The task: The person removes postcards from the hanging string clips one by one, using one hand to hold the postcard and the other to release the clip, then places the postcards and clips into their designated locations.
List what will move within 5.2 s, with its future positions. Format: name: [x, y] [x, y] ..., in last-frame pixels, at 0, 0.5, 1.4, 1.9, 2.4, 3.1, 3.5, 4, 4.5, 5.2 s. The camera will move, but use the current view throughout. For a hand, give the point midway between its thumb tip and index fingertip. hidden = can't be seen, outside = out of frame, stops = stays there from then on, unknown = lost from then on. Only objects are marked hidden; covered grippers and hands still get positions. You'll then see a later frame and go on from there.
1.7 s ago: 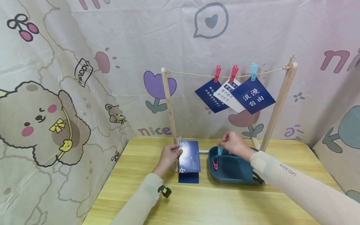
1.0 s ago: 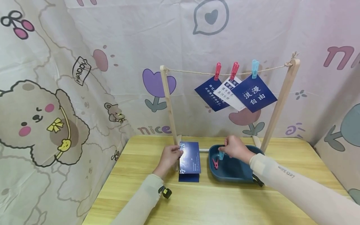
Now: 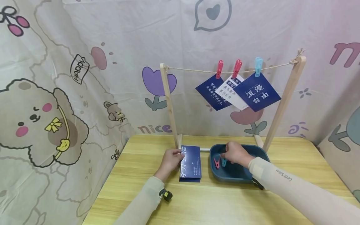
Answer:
left hand: [179, 155] [179, 155] [180, 156] [179, 156] [180, 157] [181, 158] [180, 158] [180, 160] stops

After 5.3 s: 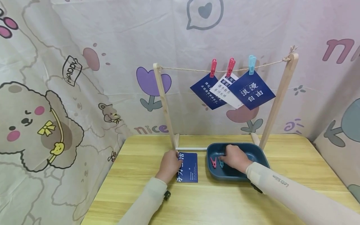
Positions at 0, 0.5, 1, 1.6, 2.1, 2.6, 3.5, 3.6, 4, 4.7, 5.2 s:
left hand: [177, 162] [175, 161] [185, 164] [187, 166] [188, 166] [188, 164] [191, 146] [193, 143] [196, 127] [199, 101] [204, 100]
right hand: [221, 161] [221, 161] [221, 161] [222, 161] [222, 161] [222, 160] [223, 149] [223, 146] [224, 136] [227, 127] [229, 114]

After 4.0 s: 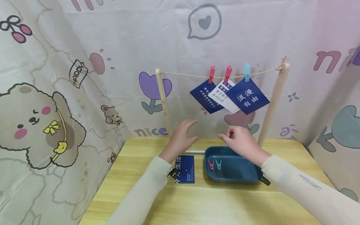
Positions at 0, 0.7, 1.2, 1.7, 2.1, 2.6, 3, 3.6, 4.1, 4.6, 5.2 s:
navy postcard with two lines of small text: [206, 97] [206, 97] [207, 97] [209, 99] [209, 101] [208, 102] [209, 103] [209, 103] [209, 104] [208, 105] [202, 110]
left hand: [194, 129] [198, 105] [203, 104] [206, 106] [207, 109] [206, 110] [207, 110] [207, 111] [207, 111] [205, 112] [197, 117]
right hand: [221, 139] [223, 129] [225, 117] [225, 103] [218, 83] [212, 63] [208, 62] [207, 63] [208, 62] [210, 55] [207, 69]

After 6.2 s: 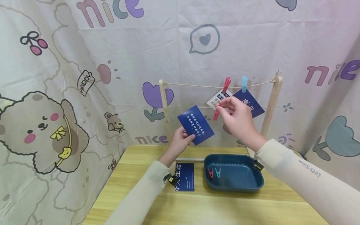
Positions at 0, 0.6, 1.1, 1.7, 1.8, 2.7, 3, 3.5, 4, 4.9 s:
navy postcard with two lines of small text: [196, 125] [194, 130] [192, 136] [190, 142] [190, 144] [189, 154] [188, 157] [186, 162] [186, 166] [185, 171]
red clothespin: [217, 112] [218, 123] [220, 130] [223, 138] [224, 139] [226, 151] [226, 155] [225, 160] [225, 167] [225, 174]
left hand: [191, 132] [188, 137] [185, 143] [183, 149] [182, 150] [181, 157] [180, 160] [178, 166] [177, 168] [177, 174]
right hand: [215, 106] [218, 115] [218, 120] [219, 128] [219, 130] [223, 141] [222, 146] [221, 151] [222, 158] [221, 166]

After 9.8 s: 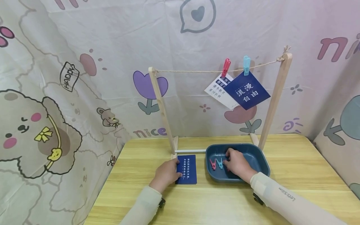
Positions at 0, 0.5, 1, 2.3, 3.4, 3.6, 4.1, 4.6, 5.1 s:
left hand: [177, 170] [177, 170] [177, 170] [176, 170] [176, 170] [176, 169] [179, 154] [190, 129] [195, 108]
right hand: [222, 161] [222, 161] [222, 161] [222, 162] [221, 162] [221, 162] [224, 158] [225, 147] [223, 136]

